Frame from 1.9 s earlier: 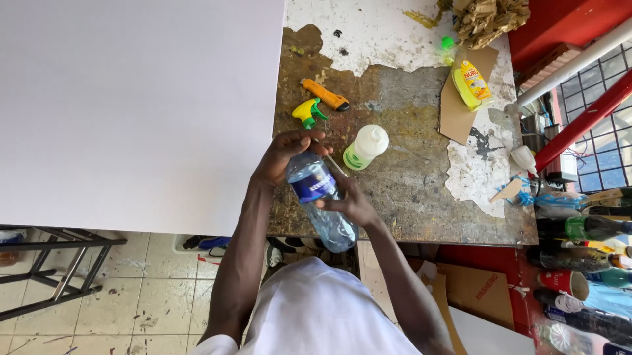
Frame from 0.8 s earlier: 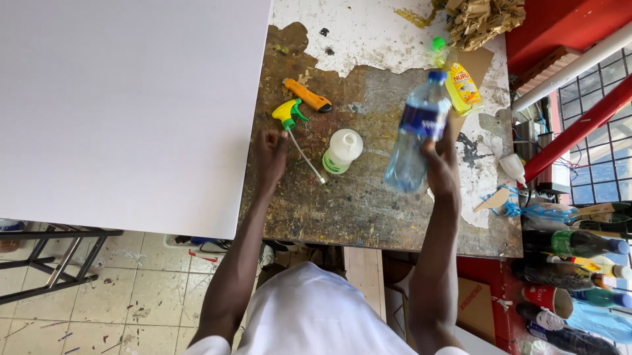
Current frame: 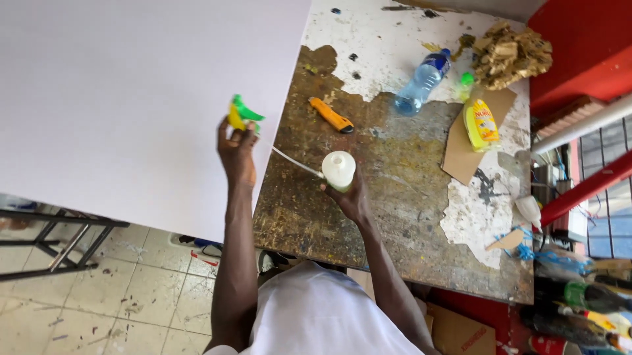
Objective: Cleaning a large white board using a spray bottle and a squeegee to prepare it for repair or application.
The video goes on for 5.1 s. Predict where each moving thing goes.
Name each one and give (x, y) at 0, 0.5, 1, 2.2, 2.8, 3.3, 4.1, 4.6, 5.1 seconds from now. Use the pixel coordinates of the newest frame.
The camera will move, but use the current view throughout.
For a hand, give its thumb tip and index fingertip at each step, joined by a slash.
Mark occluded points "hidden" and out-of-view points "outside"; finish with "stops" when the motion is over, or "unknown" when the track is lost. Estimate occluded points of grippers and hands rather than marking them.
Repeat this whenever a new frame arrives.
white spray bottle body with green label: (339, 171) (303, 168) (295, 168) (274, 180) (295, 196) (313, 186) (293, 223) (286, 179) (278, 224)
yellow and green spray trigger head: (243, 114) (187, 124) (161, 134) (256, 137) (284, 152) (287, 150) (275, 166) (250, 147) (254, 157)
left hand: (250, 124)/(228, 114) (201, 131)/(161, 119) (182, 143)/(130, 125) (265, 157)/(245, 121) (267, 155)/(273, 131) (304, 176)/(264, 150) (259, 179)/(307, 146) (280, 161)/(265, 147) (257, 185)/(281, 168)
right hand: (319, 187)/(346, 158) (296, 187)/(313, 155) (288, 187)/(306, 154) (263, 202)/(287, 166) (279, 219)/(289, 183) (300, 202)/(319, 172) (292, 249)/(278, 214) (273, 196)/(296, 167) (281, 243)/(262, 210)

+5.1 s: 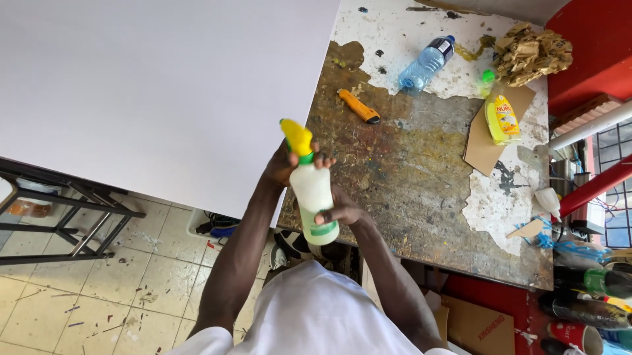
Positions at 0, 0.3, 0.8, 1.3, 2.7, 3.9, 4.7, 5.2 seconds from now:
white spray bottle body with green label: (315, 203) (319, 179) (325, 166) (312, 192) (324, 169) (318, 163) (364, 170) (372, 158)
yellow and green spray trigger head: (297, 138) (300, 125) (317, 117) (294, 151) (301, 133) (279, 128) (354, 148) (357, 130)
orange utility knife: (358, 106) (358, 106) (358, 106) (358, 106) (358, 106) (392, 124) (472, 151) (472, 151)
left hand: (298, 164)/(320, 150) (310, 144)/(302, 112) (329, 154)/(301, 122) (305, 168)/(310, 119) (333, 135)/(333, 138) (311, 143)/(311, 135) (381, 150)/(384, 147) (383, 132)/(381, 130)
right hand: (318, 221)/(298, 191) (302, 203)/(314, 167) (311, 187)/(333, 160) (312, 221)/(306, 184) (311, 182)/(329, 155) (388, 143)/(397, 128) (343, 181)/(364, 151) (350, 173)/(367, 141)

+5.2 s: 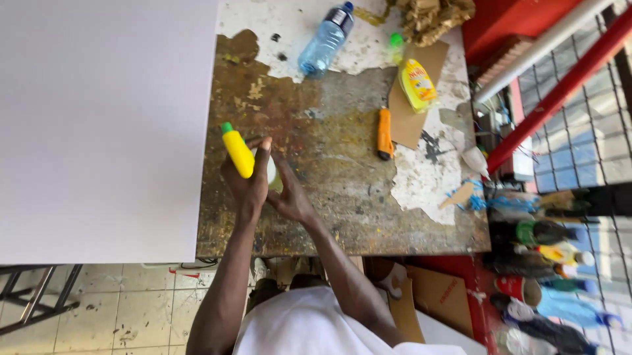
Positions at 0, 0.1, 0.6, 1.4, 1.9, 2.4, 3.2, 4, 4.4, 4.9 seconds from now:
white spray bottle body with green label: (271, 173) (277, 166) (286, 108) (290, 96) (246, 185) (126, 337) outside outside outside outside
yellow and green spray trigger head: (237, 151) (250, 144) (269, 66) (269, 60) (229, 164) (124, 312) outside outside outside outside
left hand: (267, 146)/(267, 143) (274, 137)/(276, 131) (296, 76)/(292, 69) (293, 73)/(289, 66) (253, 183)/(251, 167) (133, 327)/(125, 312) outside outside outside outside
right hand: (258, 190)/(266, 151) (265, 186)/(273, 149) (299, 94)/(302, 65) (357, 124)/(374, 103) (237, 203)/(249, 147) (134, 329)/(99, 287) outside outside outside outside

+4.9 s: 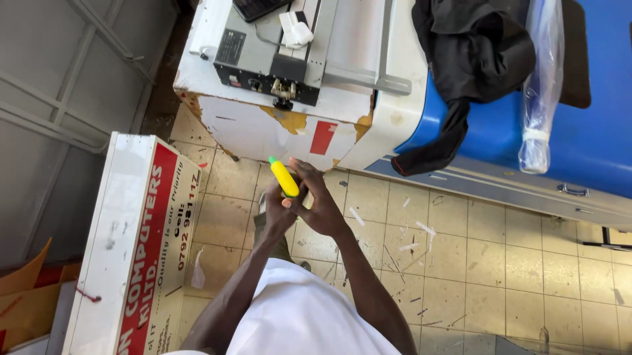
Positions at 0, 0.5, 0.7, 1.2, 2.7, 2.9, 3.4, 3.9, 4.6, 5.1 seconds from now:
white spray bottle body with green label: (293, 200) (262, 82) (255, 59) (254, 42) outside outside outside outside outside outside
yellow and green spray trigger head: (283, 177) (262, 39) (258, 16) (261, 7) (386, 354) outside outside outside outside outside
white squeegee with black felt edge: (293, 26) (293, 26) (293, 26) (301, 29) outside outside outside outside outside outside
small white rounded case: (299, 35) (295, 16) (290, 25) (278, 6) hidden hidden hidden hidden hidden hidden
left hand: (305, 190)/(305, 179) (284, 51)/(280, 61) (278, 32)/(276, 41) (279, 20)/(279, 28) outside outside outside outside outside outside
right hand: (280, 201)/(288, 163) (299, 26)/(301, 23) (297, 33)/(297, 31) (294, 28)/(314, 6) outside outside outside outside outside outside

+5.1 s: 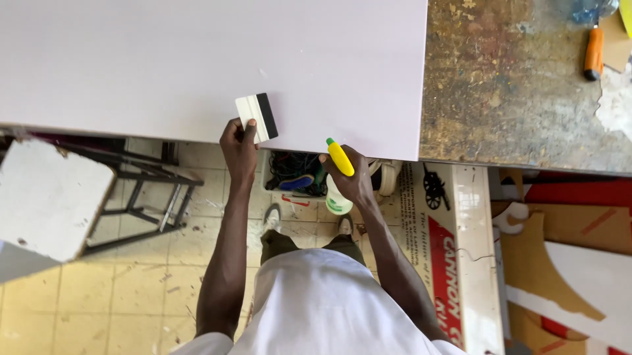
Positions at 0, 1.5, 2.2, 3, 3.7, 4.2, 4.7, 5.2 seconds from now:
white spray bottle body with green label: (339, 195) (296, 194) (229, 196) (353, 253) (324, 245) (292, 200) (256, 179) (263, 174)
yellow and green spray trigger head: (340, 158) (315, 162) (251, 151) (382, 226) (360, 220) (326, 177) (289, 146) (292, 141)
white squeegee with black felt edge: (257, 117) (236, 124) (132, 31) (226, 60) (307, 107) (222, 60) (214, 76) (225, 79)
left hand: (250, 120)/(253, 127) (231, 130)/(229, 132) (124, 46)/(128, 43) (226, 82)/(225, 78) (294, 124)/(302, 111) (217, 64)/(218, 68) (211, 79)/(211, 79) (217, 82)/(218, 76)
right hand: (320, 160)/(328, 166) (290, 159)/(295, 157) (226, 150)/(237, 152) (356, 220)/(361, 212) (337, 204)/(348, 201) (304, 166)/(313, 162) (264, 141)/(273, 137) (266, 135)/(274, 128)

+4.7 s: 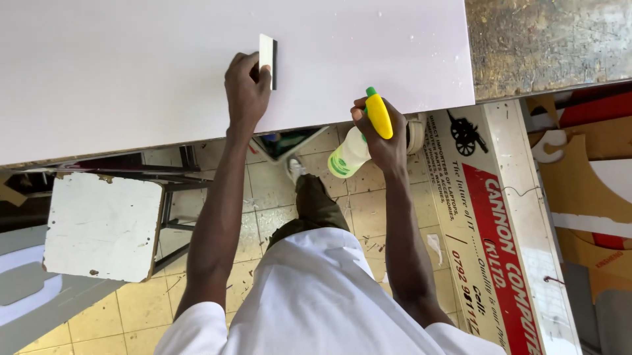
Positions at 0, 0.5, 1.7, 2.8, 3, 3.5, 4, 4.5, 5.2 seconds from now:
white spray bottle body with green label: (349, 155) (358, 148) (455, 94) (469, 160) (491, 192) (466, 226) (474, 198) (501, 188) (534, 182)
yellow and green spray trigger head: (378, 113) (383, 107) (478, 39) (503, 123) (543, 167) (503, 191) (515, 167) (544, 160) (573, 150)
white squeegee with black felt edge: (268, 61) (275, 62) (345, 9) (321, 2) (484, 119) (324, 62) outside (503, 125) (530, 106)
left hand: (265, 65)/(264, 65) (268, 67)/(267, 61) (339, 9)/outside (322, 26)/(325, 7) (460, 142)/(472, 126) (320, 77)/(321, 66) (323, 5)/(325, 6) (485, 139)/(495, 129) (525, 117)/(516, 116)
right hand: (354, 113)/(355, 108) (356, 106)/(359, 98) (456, 38)/(452, 39) (487, 118)/(476, 118) (519, 160)/(516, 153) (480, 188)/(481, 180) (492, 160)/(495, 156) (518, 141)/(523, 143) (542, 141)/(544, 140)

